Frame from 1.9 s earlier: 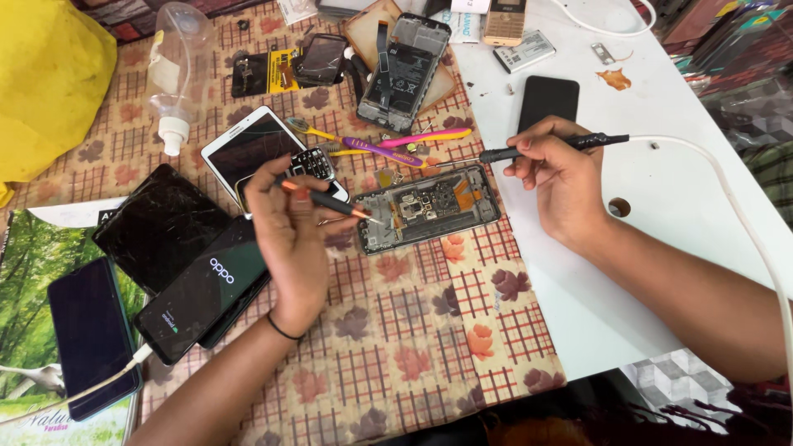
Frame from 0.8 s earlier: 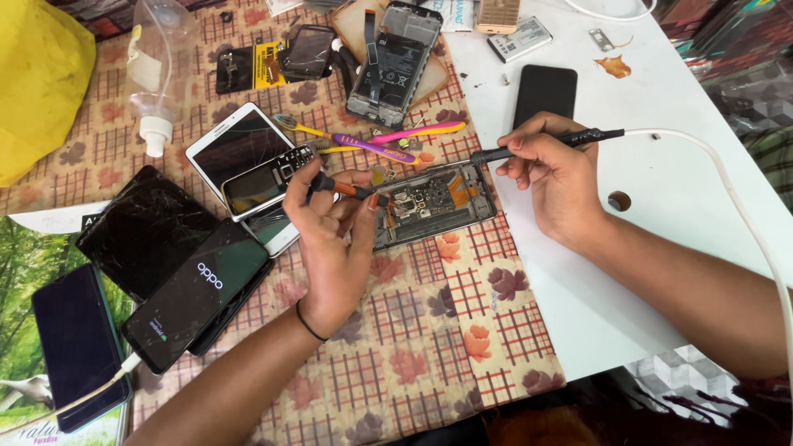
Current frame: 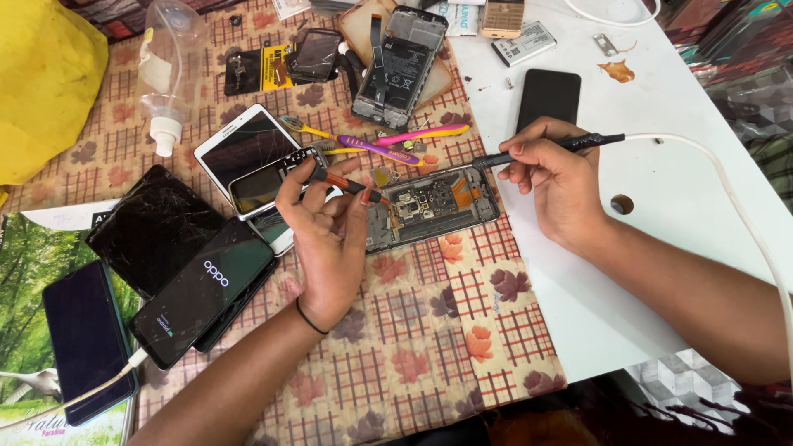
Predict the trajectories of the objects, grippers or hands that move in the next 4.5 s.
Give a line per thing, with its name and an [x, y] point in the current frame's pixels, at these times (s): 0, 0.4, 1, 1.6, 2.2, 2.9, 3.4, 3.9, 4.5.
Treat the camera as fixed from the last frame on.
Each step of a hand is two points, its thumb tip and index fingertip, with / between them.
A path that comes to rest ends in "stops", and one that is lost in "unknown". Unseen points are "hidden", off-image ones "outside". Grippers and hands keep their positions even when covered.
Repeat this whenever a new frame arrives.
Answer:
left hand: [360, 201]/[310, 165] [366, 205]/[323, 166] [364, 202]/[322, 164] [366, 204]/[324, 164] [369, 205]/[332, 166] stops

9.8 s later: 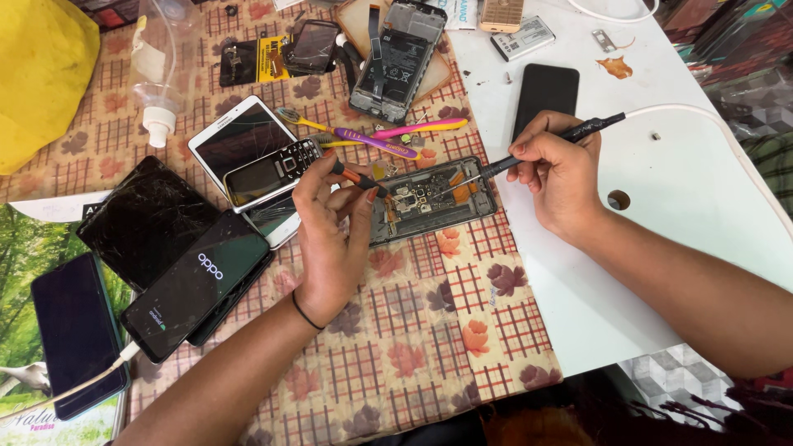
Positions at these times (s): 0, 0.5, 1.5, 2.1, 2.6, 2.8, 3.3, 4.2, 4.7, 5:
black soldering iron with white cord: [534, 151] [536, 146] [539, 144] [540, 144] [545, 143] stops
right hand: [526, 145]/[525, 152] [528, 140]/[530, 145] [530, 138]/[531, 142] [531, 138]/[531, 143] [535, 135]/[537, 142] stops

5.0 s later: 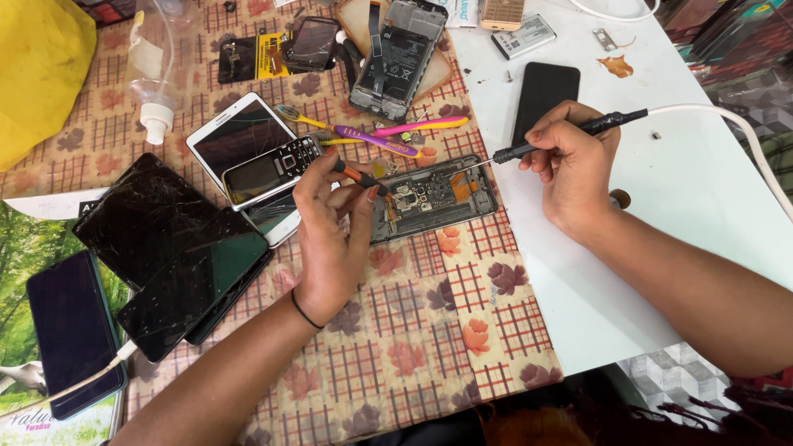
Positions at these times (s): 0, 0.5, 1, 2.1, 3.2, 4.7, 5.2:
black soldering iron with white cord: [551, 140] [550, 141] [550, 140] [551, 137] [572, 121] [564, 142] [563, 142]
orange and black screwdriver: [365, 181] [366, 181] [365, 181] [366, 180] [386, 190] stops
left hand: [366, 197]/[328, 155] [366, 196]/[327, 155] [367, 197]/[327, 155] [365, 197]/[327, 154] [383, 208]/[356, 173] stops
right hand: [542, 135]/[544, 141] [540, 134]/[543, 143] [541, 133]/[544, 142] [543, 131]/[543, 138] [565, 115]/[564, 121] [558, 143]/[556, 144] [554, 143]/[553, 144]

